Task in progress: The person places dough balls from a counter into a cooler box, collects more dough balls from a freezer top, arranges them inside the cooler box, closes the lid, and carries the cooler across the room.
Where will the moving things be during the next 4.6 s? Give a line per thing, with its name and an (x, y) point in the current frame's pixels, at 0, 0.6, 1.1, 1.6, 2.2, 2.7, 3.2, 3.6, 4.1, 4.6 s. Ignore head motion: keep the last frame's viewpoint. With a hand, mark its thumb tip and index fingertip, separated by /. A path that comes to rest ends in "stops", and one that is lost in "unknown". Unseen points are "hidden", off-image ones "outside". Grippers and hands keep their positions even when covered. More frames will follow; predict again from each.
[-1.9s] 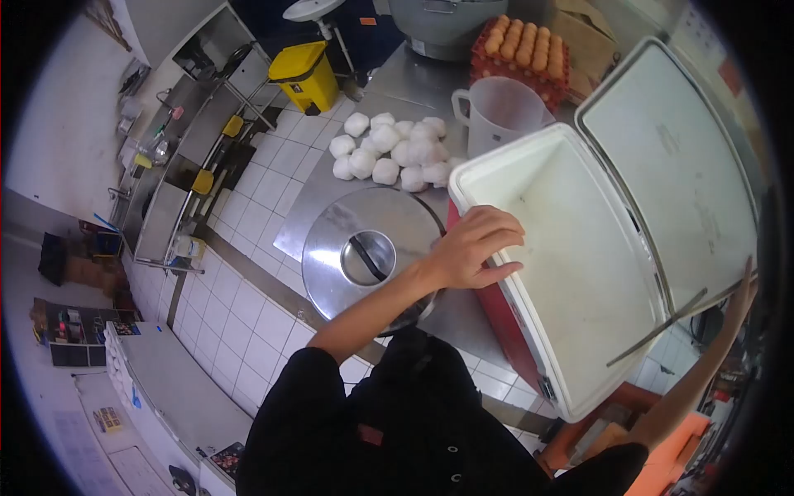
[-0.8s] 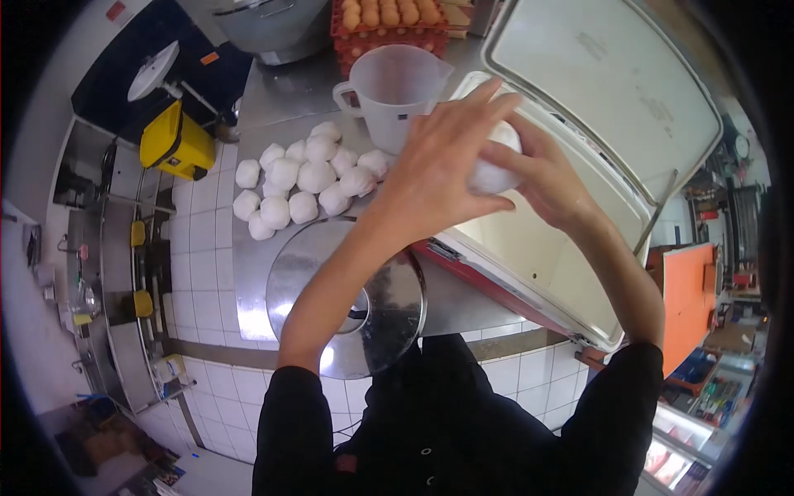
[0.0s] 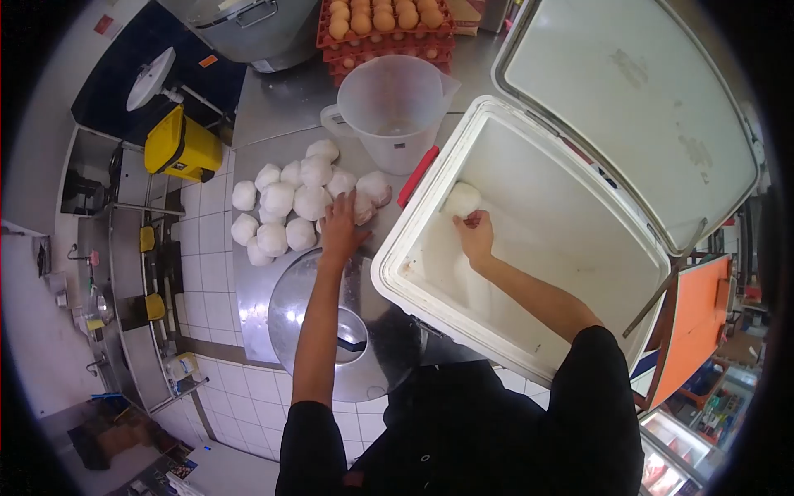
white dough ball: (360, 208) (436, 165) (500, 232) (488, 219) stops
white dough ball: (325, 223) (331, 224) (336, 224) (343, 223) (517, 226) (520, 244) (517, 242) stops
white dough ball: (300, 233) (300, 233) (300, 233) (300, 233) (317, 225) (331, 218) (333, 196) (519, 234) (542, 251) hidden
white dough ball: (272, 239) (272, 239) (272, 239) (272, 239) (272, 239) (272, 239) (282, 236) (291, 234) (302, 230) (326, 200)
left hand: (363, 228)/(352, 190) (409, 196)/(438, 132) (350, 231)/(331, 206) (352, 231)/(335, 206) (391, 207)/(340, 131) (346, 232)/(327, 202) (349, 208)/(319, 183) (308, 187)/(297, 154) (314, 241)/(294, 214) (345, 219)/(312, 174)
right hand: (455, 216)/(467, 217) (469, 163)/(448, 140) (504, 229)/(512, 233) (483, 233)/(500, 228) (516, 214)/(520, 197) (520, 245)/(537, 250) (483, 253)/(495, 218) (508, 238)/(530, 217) (532, 249)/(550, 262) (524, 246)/(513, 201)

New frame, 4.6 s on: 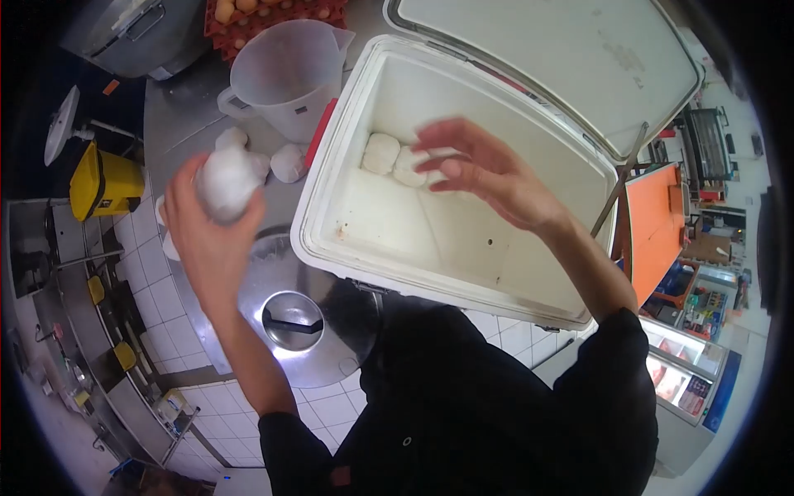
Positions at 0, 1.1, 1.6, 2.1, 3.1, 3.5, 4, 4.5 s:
white dough ball: (228, 182) (502, 199) stops
white dough ball: (193, 230) (193, 230) (200, 246) (364, 174) (371, 186) stops
white dough ball: (289, 162) (289, 162) (289, 162) (290, 162) (291, 160) (277, 176) (413, 173) (413, 202)
left hand: (251, 195)/(206, 158) (208, 284)/(189, 271) (217, 243)/(193, 234) (388, 212)/(332, 119) (301, 177)/(289, 144) (289, 186)/(266, 164) (232, 134)/(175, 88) (274, 183)/(255, 157)
right hand: (446, 170)/(425, 128) (501, 219)/(504, 211) (501, 199)/(518, 189) (381, 212)/(360, 124) (372, 210)/(388, 209) (374, 198)/(388, 199) (399, 148)/(404, 138) (411, 204)/(429, 210)

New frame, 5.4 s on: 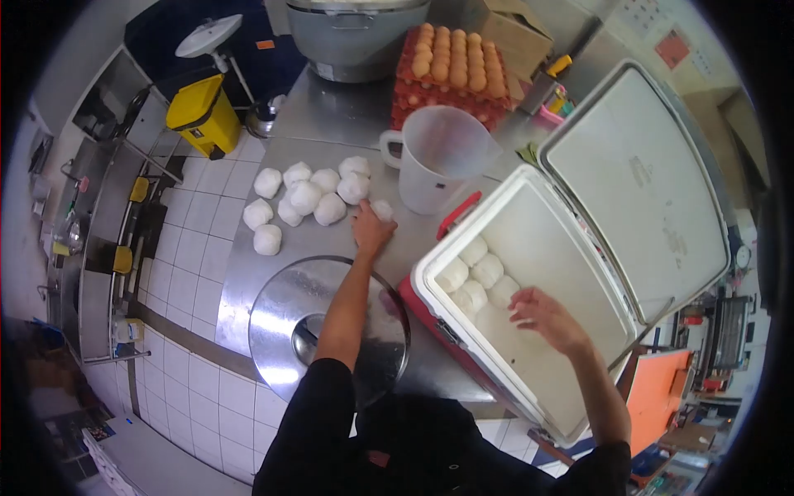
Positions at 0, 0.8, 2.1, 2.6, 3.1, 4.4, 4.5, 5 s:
white dough ball: (380, 212) (506, 315) hidden (501, 313) stops
white dough ball: (329, 208) (329, 208) (521, 251) (508, 340) hidden (519, 327) stops
white dough ball: (267, 239) (267, 239) (267, 239) (267, 239) (267, 235) (531, 354) (526, 353) hidden
left hand: (392, 221)/(364, 200) (405, 255)/(360, 203) (516, 282)/(560, 214) (310, 257)/(292, 223) (281, 243)/(253, 232) (260, 285)/(246, 268) (255, 278)/(245, 263) (278, 226)/(263, 203)
right hand: (519, 306)/(515, 302) (517, 303)/(504, 308) (571, 280)/(572, 228) (508, 325)/(531, 340) (520, 326)/(521, 327) (520, 363)/(546, 345) (517, 368)/(535, 341) (540, 332)/(556, 313)

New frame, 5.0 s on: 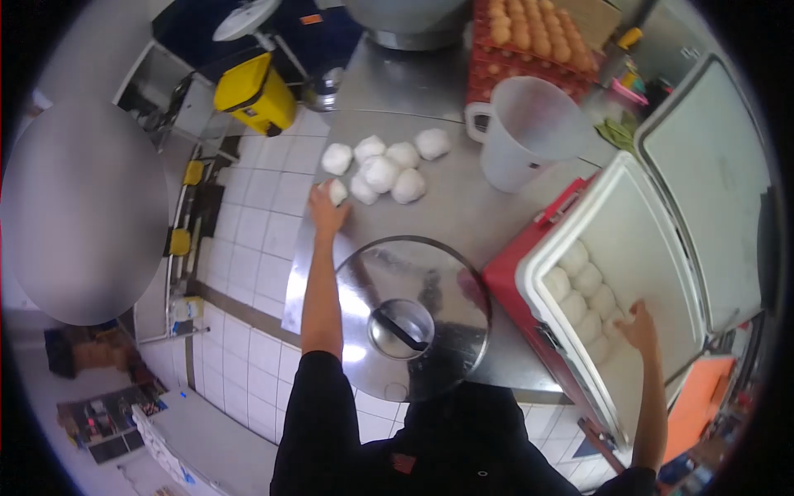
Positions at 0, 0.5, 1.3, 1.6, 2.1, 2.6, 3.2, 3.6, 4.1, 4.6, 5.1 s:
white dough ball: (334, 192) (521, 238) (515, 281) (521, 275) stops
white dough ball: (380, 172) (380, 172) (380, 172) (380, 172) (380, 172) (380, 172) (381, 173) (606, 234) (531, 309) stops
left hand: (349, 205)/(332, 180) (536, 275)/(531, 192) (408, 285)/(385, 252) (399, 301)/(379, 272) (400, 319)/(383, 290) (422, 290)/(406, 260) (392, 190)/(391, 162) (613, 265)/(636, 184) (471, 271)/(419, 197) (406, 285)/(382, 249) (403, 292)/(387, 257)
right hand: (616, 326)/(633, 307) (640, 327)/(643, 264) (527, 302)/(533, 292) (528, 293)/(535, 266) (533, 295)/(525, 279) (525, 296)/(517, 283) (576, 295)/(570, 274) (639, 251)/(622, 202) (545, 293)/(539, 302) (534, 310)/(552, 295) (541, 326)/(532, 312)

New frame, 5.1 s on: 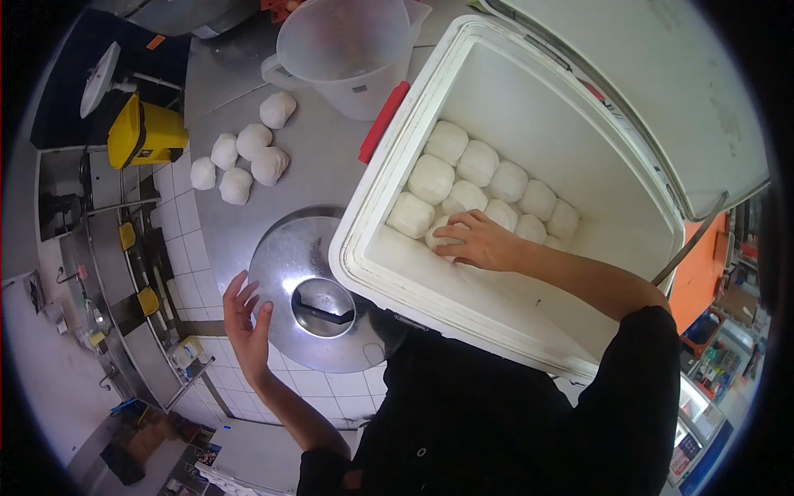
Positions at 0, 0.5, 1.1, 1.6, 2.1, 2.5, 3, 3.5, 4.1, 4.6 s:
white dough ball: (269, 165) (270, 165) (255, 171) (488, 262) (485, 256) (486, 254) (491, 259) stops
white dough ball: (234, 186) (234, 186) (234, 186) (234, 186) (234, 186) (234, 186) (262, 199) (492, 273) (518, 274) (517, 273)
left hand: (269, 302)/(242, 275) (282, 171)/(257, 152) (302, 170)/(211, 140) (322, 290)/(235, 238) (285, 311)/(257, 287) (254, 228)/(235, 217) (270, 202)/(242, 191) (470, 315)/(513, 235) (226, 327)/(216, 308) (251, 196)/(231, 184)
right hand: (458, 263)/(438, 253) (456, 263)/(438, 243) (509, 275)/(479, 150) (488, 257)/(479, 249) (479, 272)/(507, 241) (486, 271)/(499, 267) (527, 247)/(514, 248) (492, 329)/(465, 181) (513, 279)/(522, 281) (522, 280)/(522, 277)

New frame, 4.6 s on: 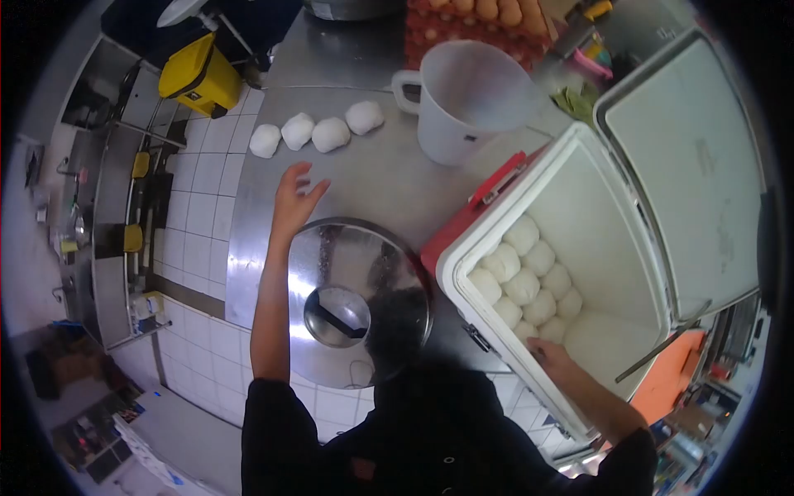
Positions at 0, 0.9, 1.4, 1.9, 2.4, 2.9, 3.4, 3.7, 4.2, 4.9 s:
white dough ball: (330, 134) (392, 145) (573, 338) (549, 352) stops
white dough ball: (363, 118) (363, 118) (363, 118) (363, 118) (363, 118) (363, 116) (377, 137) (363, 145) (542, 231) (516, 206)
white dough ball: (296, 130) (296, 130) (296, 130) (296, 130) (302, 125) (327, 134) (327, 134) (329, 135) (331, 138) (335, 142)
left hand: (327, 183)/(308, 163) (414, 173)/(386, 107) (526, 315)/(560, 236) (306, 222)/(276, 194) (319, 135)/(295, 112) (368, 134)/(347, 107) (392, 146)/(362, 128) (388, 163)/(359, 127) (514, 165)/(487, 69) (342, 149)/(320, 129)
right hand: (528, 343)/(527, 341) (640, 281)/(629, 235) (570, 342)/(566, 324) (540, 367)/(552, 343) (538, 363)/(540, 342) (544, 362)/(550, 344) (572, 302)/(566, 284) (620, 289)/(610, 247) (544, 236)/(561, 216) (509, 226)/(512, 218)

